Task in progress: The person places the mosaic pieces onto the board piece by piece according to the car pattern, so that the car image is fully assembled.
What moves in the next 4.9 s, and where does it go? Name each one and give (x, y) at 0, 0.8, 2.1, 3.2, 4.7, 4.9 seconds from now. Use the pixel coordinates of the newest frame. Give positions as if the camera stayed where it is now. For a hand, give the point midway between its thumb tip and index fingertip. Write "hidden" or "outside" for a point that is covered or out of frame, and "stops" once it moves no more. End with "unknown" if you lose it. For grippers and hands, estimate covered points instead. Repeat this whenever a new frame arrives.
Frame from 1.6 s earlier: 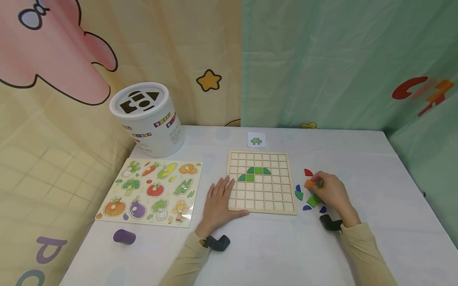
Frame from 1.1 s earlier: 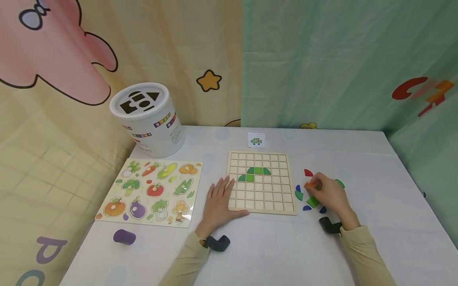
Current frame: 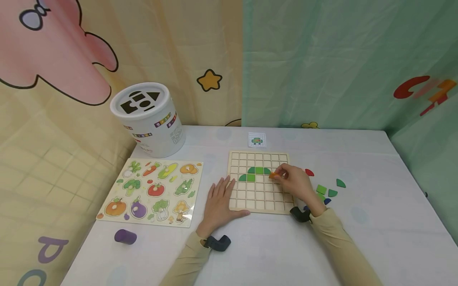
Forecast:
orange square tile: (273, 176) (260, 178) stops
red quarter-circle tile: (309, 172) (309, 172) (309, 172) (309, 172) (300, 171) (293, 173)
right hand: (275, 177) (260, 178) (263, 182) (304, 172) (296, 174) (289, 176)

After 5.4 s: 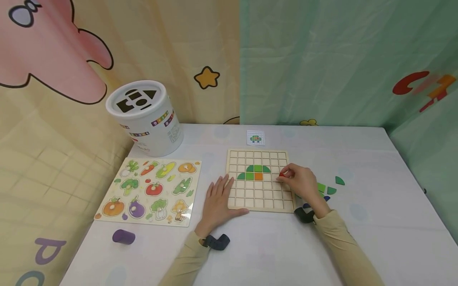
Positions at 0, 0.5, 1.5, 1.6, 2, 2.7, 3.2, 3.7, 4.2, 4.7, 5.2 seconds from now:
red quarter-circle tile: (283, 174) (281, 171) (268, 174) stops
right hand: (280, 177) (279, 174) (266, 177) (264, 177) (264, 177) (266, 176) (266, 177) (271, 181) (319, 178) (338, 181) (340, 183)

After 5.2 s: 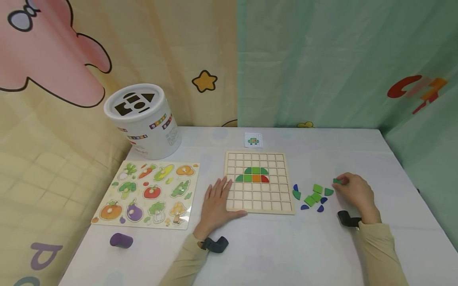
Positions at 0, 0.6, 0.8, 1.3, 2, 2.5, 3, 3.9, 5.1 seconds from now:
green quarter-circle tile: (337, 181) (331, 179) (318, 179) (286, 179) (274, 179) stops
right hand: (337, 184) (330, 181) (317, 181) (286, 181) (272, 179) (273, 180) (275, 181) (312, 180) (298, 197)

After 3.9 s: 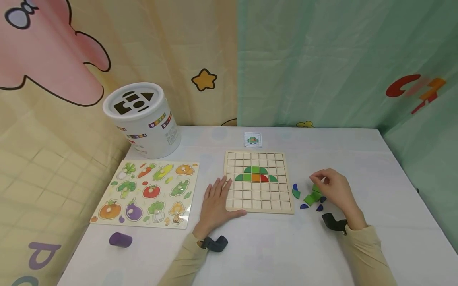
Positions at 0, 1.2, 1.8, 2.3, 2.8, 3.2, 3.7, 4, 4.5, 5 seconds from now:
green quarter-circle tile: (296, 194) (297, 193) (297, 192) (280, 184) (252, 187) (241, 187) stops
right hand: (311, 180) (298, 197) (298, 196) (278, 188) (252, 190) (240, 189) (237, 185) stops

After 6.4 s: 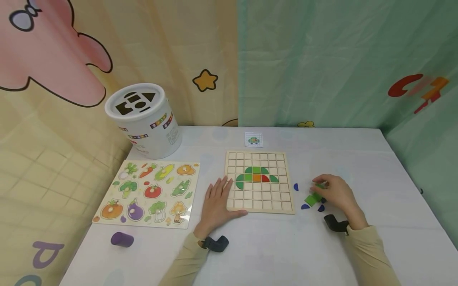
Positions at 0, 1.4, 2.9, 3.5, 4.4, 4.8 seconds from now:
light green square tile: (318, 187) (314, 182) (249, 183) stops
right hand: (312, 186) (311, 184) (249, 184) (247, 185) (249, 187) (258, 186)

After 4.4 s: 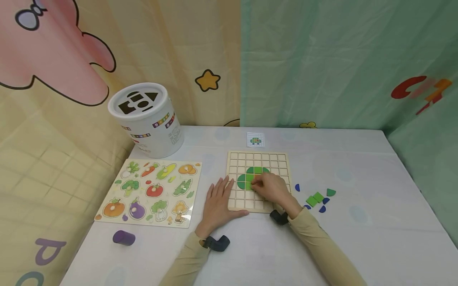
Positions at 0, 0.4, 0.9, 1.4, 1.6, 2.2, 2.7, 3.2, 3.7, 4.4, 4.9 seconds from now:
light green square tile: (318, 197) (318, 197) (318, 197) (318, 197) (318, 197) (317, 196) (316, 196) (316, 197) (316, 196) (281, 186) (260, 186)
right hand: (250, 187) (259, 186) (303, 186) (323, 196) (321, 198) (319, 199) (316, 199) (315, 199) (313, 197) (283, 189) (260, 188)

